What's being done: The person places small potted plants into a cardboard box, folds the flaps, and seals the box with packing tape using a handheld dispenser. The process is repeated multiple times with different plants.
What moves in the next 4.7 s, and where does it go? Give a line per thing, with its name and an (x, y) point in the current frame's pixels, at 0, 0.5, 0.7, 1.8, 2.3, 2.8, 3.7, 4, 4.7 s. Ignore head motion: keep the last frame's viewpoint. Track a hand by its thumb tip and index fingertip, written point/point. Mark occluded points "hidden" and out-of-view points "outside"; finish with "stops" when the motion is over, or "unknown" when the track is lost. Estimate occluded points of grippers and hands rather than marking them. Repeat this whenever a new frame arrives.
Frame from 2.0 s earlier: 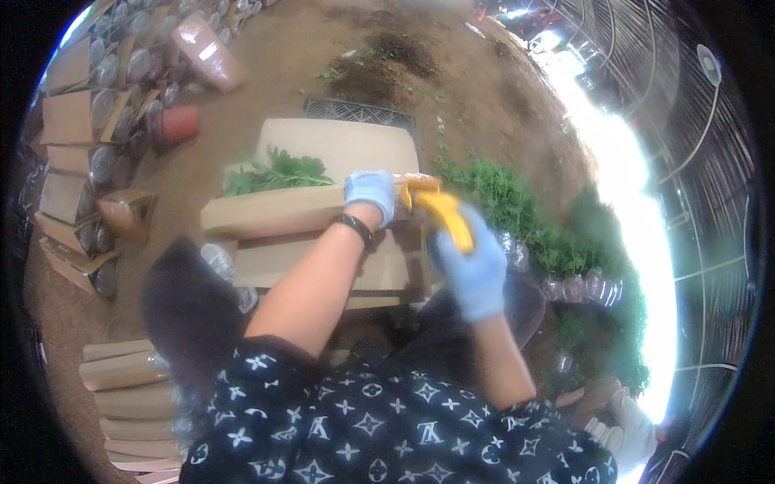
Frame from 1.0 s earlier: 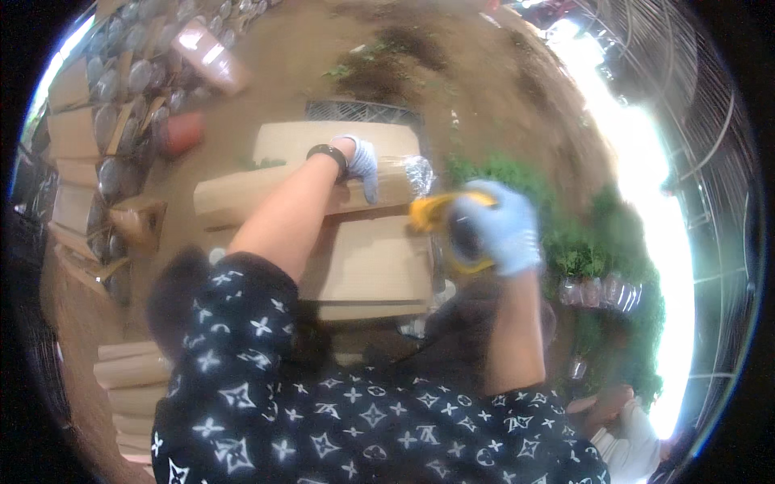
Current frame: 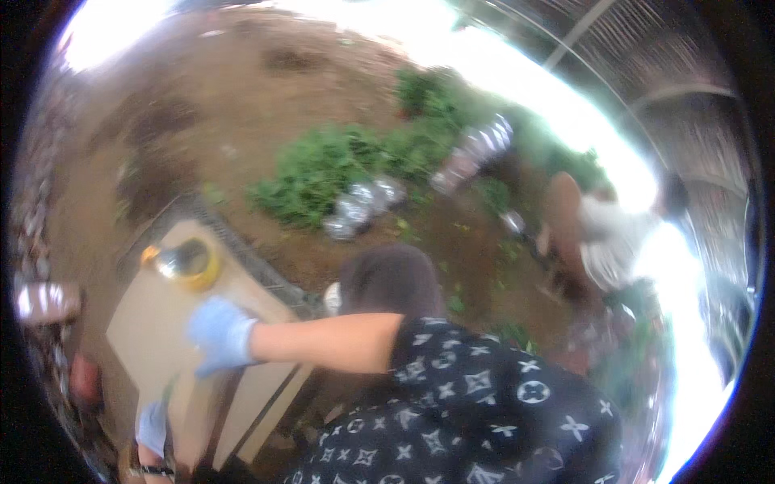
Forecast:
yellow tape dispenser: (184, 263) (184, 263) (184, 263) (184, 263) (184, 263) (184, 263) (162, 262) (153, 276) (213, 358)
brown cardboard wrapping sheet: (196, 405) (182, 385) (181, 390) (184, 410) (175, 392) (173, 399) (176, 408) (180, 407) (171, 412)
leafy plant in plastic-wrapped pot: hidden hidden hidden (148, 447) hidden hidden (209, 321) (207, 312) (191, 315)
left hand: (160, 409)/(158, 393) (136, 406)/(132, 387) (140, 367)/(137, 366) (205, 438)/(161, 410) (178, 446)/(147, 421) (218, 358)/(197, 315) (219, 354)/(179, 331) (220, 347)/(186, 333) (204, 341)/(184, 326)
right hand: (207, 372)/(213, 342) (180, 327)/(182, 324) (182, 335)/(186, 329) (196, 309)/(200, 308) (189, 301)/(192, 298) (193, 299)/(193, 300) (190, 275)/(171, 259) (138, 260)/(140, 232) (234, 359)/(221, 325)

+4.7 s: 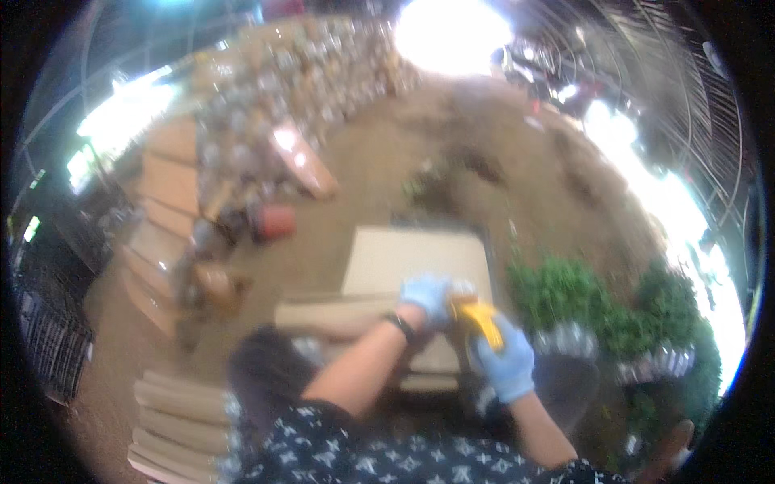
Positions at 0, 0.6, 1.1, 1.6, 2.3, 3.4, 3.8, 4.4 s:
yellow tape dispenser: (477, 322) (453, 247) (471, 305) (458, 251) (491, 285) (472, 240) stops
brown cardboard wrapping sheet: (361, 315) (355, 272) (363, 274) (370, 285) (371, 268) (203, 263) (154, 417) (188, 430)
leafy plant in plastic-wrapped pot: (460, 294) (458, 276) (456, 263) (457, 261) (458, 259) (307, 335) (223, 441) hidden
left hand: (451, 314)/(444, 294) (424, 266)/(420, 258) (428, 289)/(425, 268) (440, 300)/(433, 260) (449, 274)/(452, 256) (281, 325)/(265, 312) (199, 422)/(196, 436) (183, 399)/(168, 402)
right hand: (477, 337)/(492, 315) (450, 253)/(460, 245) (471, 327)/(489, 300) (454, 241)/(470, 238) (487, 271)/(495, 259) (377, 328)/(362, 266) (481, 276)/(475, 259) (502, 266)/(500, 253)

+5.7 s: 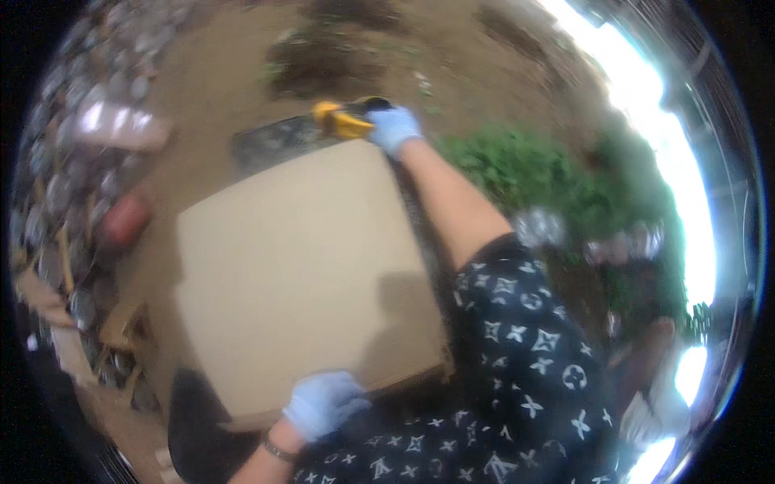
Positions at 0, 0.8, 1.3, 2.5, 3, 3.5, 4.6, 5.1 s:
yellow tape dispenser: (349, 117) (358, 131) (358, 131) (358, 131) (358, 131) (358, 131) (436, 164) (399, 284)
brown cardboard wrapping sheet: (309, 272) (292, 289) (267, 272) (343, 303) (308, 322) (280, 294) (321, 338) (302, 299)
leafy plant in plastic-wrapped pot: (527, 194) (529, 198) (499, 155) (322, 355) (326, 357) (277, 319) (297, 331) (280, 332)
left hand: (367, 402)/(363, 397) (339, 427)/(338, 423) (322, 378)/(325, 368) (399, 348)/(402, 330) (396, 323)/(388, 317) (387, 314)/(377, 287) (387, 314)/(384, 308) (397, 290)/(382, 285)
right hand: (371, 134)/(372, 123) (511, 238)/(538, 222) (503, 189)/(497, 176) (427, 351)/(417, 307) (438, 342)/(419, 300) (398, 305)/(387, 272) (441, 123)/(440, 108) (375, 240)/(391, 217)

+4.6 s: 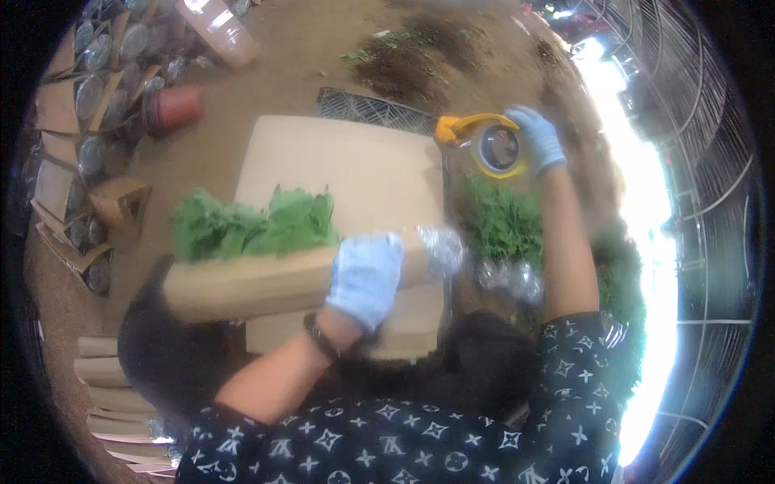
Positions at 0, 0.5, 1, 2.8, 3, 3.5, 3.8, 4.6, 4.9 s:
yellow tape dispenser: (487, 142) (432, 202) (442, 388) (405, 159) stops
brown cardboard wrapping sheet: (297, 281) (286, 258) (284, 251) (271, 266) (262, 278) (300, 275) (296, 262) (264, 263) (273, 264)
leafy plant in plastic-wrapped pot: (291, 226) (281, 205) (287, 200) (268, 211) (261, 220) (292, 235) (281, 224) (192, 224) (191, 227)
left hand: (389, 262)/(389, 256) (410, 243)/(394, 235) (403, 233)/(390, 222) (389, 251)/(391, 230) (362, 285)/(371, 268) (266, 252)/(263, 249) (240, 204)/(219, 204) (296, 299)/(297, 247) (278, 300)/(279, 250)
right hand: (500, 116)/(501, 109) (425, 152)/(442, 151) (435, 371)/(476, 337) (401, 264)/(402, 230) (393, 303)/(402, 268) (366, 258)/(391, 257) (360, 236)/(381, 235) (396, 245)/(402, 245) (391, 246)/(400, 247)

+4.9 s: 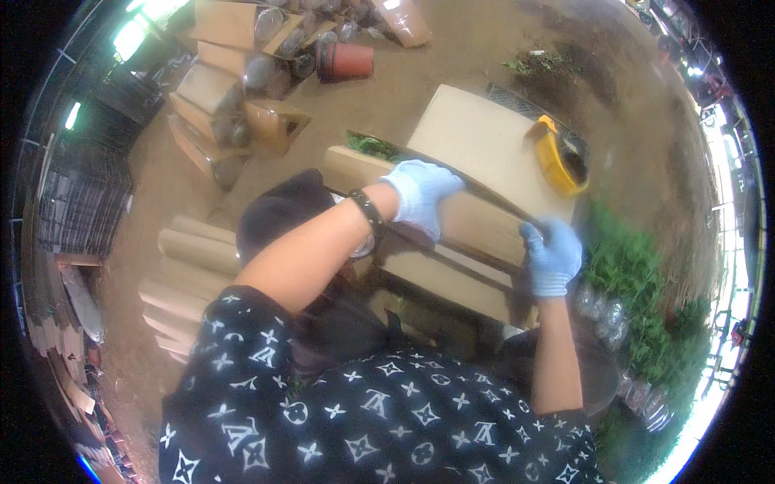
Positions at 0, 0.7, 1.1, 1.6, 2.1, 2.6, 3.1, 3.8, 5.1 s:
yellow tape dispenser: (559, 157) (559, 157) (559, 157) (559, 157) (559, 157) (559, 157) (549, 149) (558, 266) (562, 172)
brown cardboard wrapping sheet: (436, 203) (429, 201) (430, 206) (430, 211) (423, 211) (420, 226) (424, 226) (424, 220) (435, 146)
leafy plant in plastic-wrapped pot: (375, 149) (409, 162) hidden hidden hidden (535, 240) (551, 247) hidden hidden
left hand: (431, 232)/(446, 193) (470, 240)/(478, 210) (454, 206)/(438, 195) (481, 235)/(495, 201) (500, 266)/(505, 229) (500, 261)/(508, 226) (505, 256)/(510, 223) (510, 238)/(512, 227) (516, 174)/(521, 151)
right hand: (534, 222)/(539, 228) (535, 227)/(538, 234) (534, 228)/(538, 235) (529, 236)/(535, 242) (513, 267)/(538, 231) (520, 271)/(529, 222) (553, 184)/(566, 152) (560, 258)/(593, 242) (556, 168)/(576, 161)

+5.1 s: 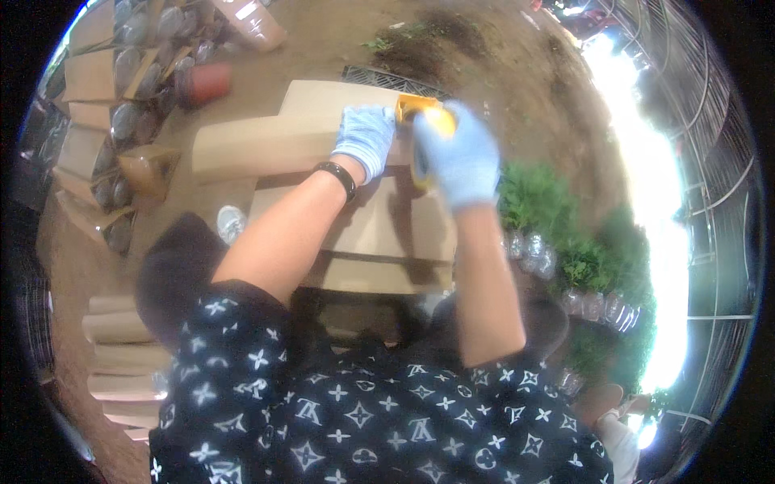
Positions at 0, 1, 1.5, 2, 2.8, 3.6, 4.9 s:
yellow tape dispenser: (426, 131) (429, 143) (435, 176) (414, 131) (365, 176) (365, 176) (470, 80)
brown cardboard wrapping sheet: (297, 145) (301, 151) (307, 123) (293, 158) (48, 342) (120, 335) (124, 319)
leafy plant in plastic-wrapped pot: hidden hidden (425, 125) (389, 245) (156, 289) (184, 317) hidden
flat brown cardboard sheet: (357, 181) (357, 181) (357, 181) (357, 181) (357, 181) (357, 181) (377, 149)
left hand: (386, 148)/(386, 124) (381, 167)/(381, 139) (395, 151)/(410, 111) (371, 223)/(387, 204) (118, 293)/(112, 269) (169, 323)/(159, 335) (379, 260)/(367, 257)
right hand: (419, 129)/(442, 116) (422, 158)/(451, 135) (448, 158)/(458, 157) (417, 165)/(415, 147) (306, 236)/(288, 181) (450, 200)/(444, 183) (458, 117)/(467, 114)

